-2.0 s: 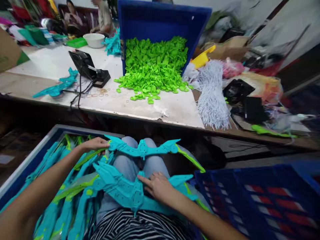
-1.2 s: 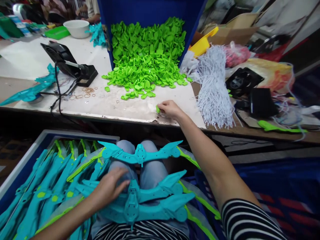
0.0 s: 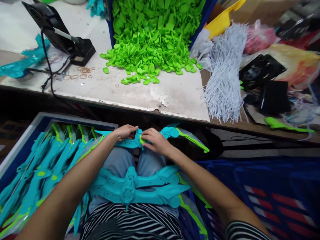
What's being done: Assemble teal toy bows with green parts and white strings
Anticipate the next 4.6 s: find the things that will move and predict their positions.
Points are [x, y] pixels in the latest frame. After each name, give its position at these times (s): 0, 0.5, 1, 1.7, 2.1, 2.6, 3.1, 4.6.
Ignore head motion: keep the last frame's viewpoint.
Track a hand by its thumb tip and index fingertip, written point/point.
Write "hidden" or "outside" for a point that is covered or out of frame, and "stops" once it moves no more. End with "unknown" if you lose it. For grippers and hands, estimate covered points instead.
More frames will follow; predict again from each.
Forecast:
teal toy bow with green tips: [138, 139] [138, 139] [140, 140] [141, 142] [143, 144] [144, 144] [144, 145] [137, 140]
small green plastic cap: hidden hidden hidden [168, 94] [174, 99] [177, 102] [151, 142] [136, 137]
left hand: [141, 127]/[139, 134] [143, 135]/[141, 134] [141, 135]/[141, 127] [143, 144]/[139, 141] [145, 144]/[140, 142] [148, 144]/[140, 142] [148, 136]/[140, 141] [129, 142]/[141, 140]
right hand: [141, 142]/[139, 140] [138, 141]/[138, 132] [146, 115]/[143, 117] [172, 95]/[173, 98] [178, 100]/[175, 102] [172, 105]/[173, 92] [152, 142]/[149, 138] [160, 178]/[161, 179]

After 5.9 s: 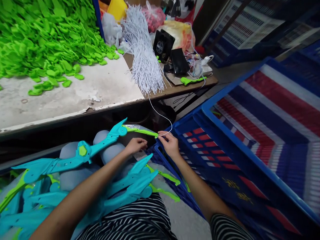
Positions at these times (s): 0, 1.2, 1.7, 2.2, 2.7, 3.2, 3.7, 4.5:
teal toy bow with green tips: [83, 153] hidden [84, 148] [86, 150] [87, 152] [87, 152] [60, 169] [37, 200]
white string: [164, 118] [105, 148] [81, 182] [65, 185] [62, 172] [62, 171] [48, 186] outside
left hand: [146, 143]/[148, 143] outside [6, 209]/[29, 198] outside outside outside outside outside

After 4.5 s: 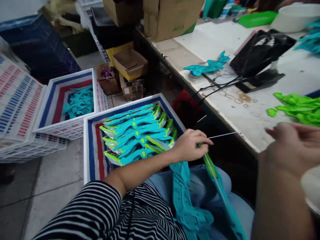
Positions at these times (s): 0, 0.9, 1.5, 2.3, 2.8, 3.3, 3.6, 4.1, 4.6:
teal toy bow with green tips: [229, 210] [251, 232] [255, 237] [227, 196] [249, 237] outside outside [250, 230] outside
small green plastic cap: hidden [255, 231] [259, 235] [255, 235] [252, 236] outside outside [253, 229] outside
white string: [220, 136] outside outside hidden hidden [209, 187] [229, 228] outside outside
left hand: [205, 141]/[213, 145] [204, 135]/[200, 138] [206, 144]/[202, 143] [200, 137]/[203, 144] [197, 150]/[193, 152] [206, 154]/[200, 157] [216, 146]/[212, 144] [231, 196]/[244, 190] outside/[311, 154]
right hand: [263, 122]/[262, 123] [202, 138]/[199, 130] [208, 142]/[201, 144] [197, 148]/[197, 142] [202, 154]/[198, 156] [221, 155]/[213, 161] [236, 217]/[242, 206] outside unknown

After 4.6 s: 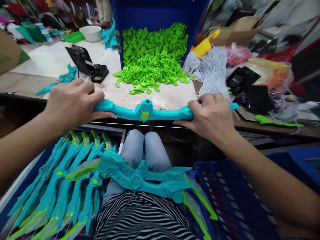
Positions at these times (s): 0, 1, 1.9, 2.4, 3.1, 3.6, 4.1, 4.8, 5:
teal toy bow with green tips: [145, 111] [106, 104] outside hidden hidden hidden hidden hidden hidden
teal toy bow with green tips: [142, 171] [142, 171] [139, 171] [148, 167] [149, 156] [152, 147] [150, 145] [149, 143] [149, 142]
small green plastic cap: [145, 116] [105, 110] outside hidden hidden hidden hidden hidden hidden
white string: [145, 125] [116, 121] outside hidden hidden hidden hidden hidden hidden
left hand: [116, 115]/[96, 106] outside/[48, 80] outside unknown
right hand: [176, 119]/[188, 108] [149, 112]/[158, 101] [79, 189]/[74, 177] [152, 176]/[150, 162] [157, 163]/[152, 151] [146, 92]/[149, 90] [155, 97]/[153, 101] [154, 101]/[154, 98] [150, 105]/[152, 103]

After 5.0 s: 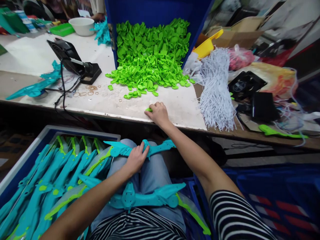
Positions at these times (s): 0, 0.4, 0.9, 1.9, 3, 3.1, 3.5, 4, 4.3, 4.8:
teal toy bow with green tips: [129, 197] [129, 197] [129, 197] [129, 197] [129, 197] [129, 197] [129, 197] [129, 197] [129, 197] [136, 193]
small green plastic cap: [149, 110] [153, 130] [145, 151] hidden hidden hidden hidden hidden hidden hidden
small green plastic cap: hidden hidden hidden hidden [157, 111] [151, 123] [145, 152] [144, 153] [146, 151] [146, 151]
small green plastic cap: hidden hidden hidden hidden hidden hidden hidden hidden [141, 93] [149, 108]
left hand: [141, 154]/[147, 146] [144, 149]/[143, 148] [148, 147]/[144, 149] [142, 156]/[147, 150] [144, 148]/[145, 147] [145, 145]/[146, 149] [147, 145]/[145, 150] [147, 148]/[145, 149] [144, 160]/[144, 157] [138, 185]/[139, 177]
right hand: [146, 111]/[149, 108] [152, 133]/[150, 128] [144, 155]/[142, 150] [157, 107]/[156, 106] [154, 115]/[152, 112] [150, 127]/[149, 122] [144, 157]/[142, 153] [144, 155]/[144, 144] [141, 95]/[141, 95] [151, 108]/[146, 106]

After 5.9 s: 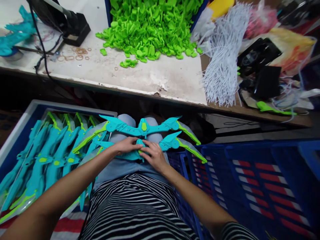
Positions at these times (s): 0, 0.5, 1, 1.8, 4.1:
small green plastic cap: [140, 153] [141, 149] [144, 147] hidden hidden
small green plastic cap: hidden hidden [134, 62] [151, 83] [137, 145]
left hand: [145, 144]/[142, 146] [143, 144]/[142, 142] [136, 152]/[144, 142] [143, 151]/[139, 153] [128, 152]/[143, 152]
right hand: [140, 153]/[139, 149] [140, 152]/[138, 139] [139, 62]/[135, 61] [153, 88]/[149, 86] [208, 75]/[211, 75]

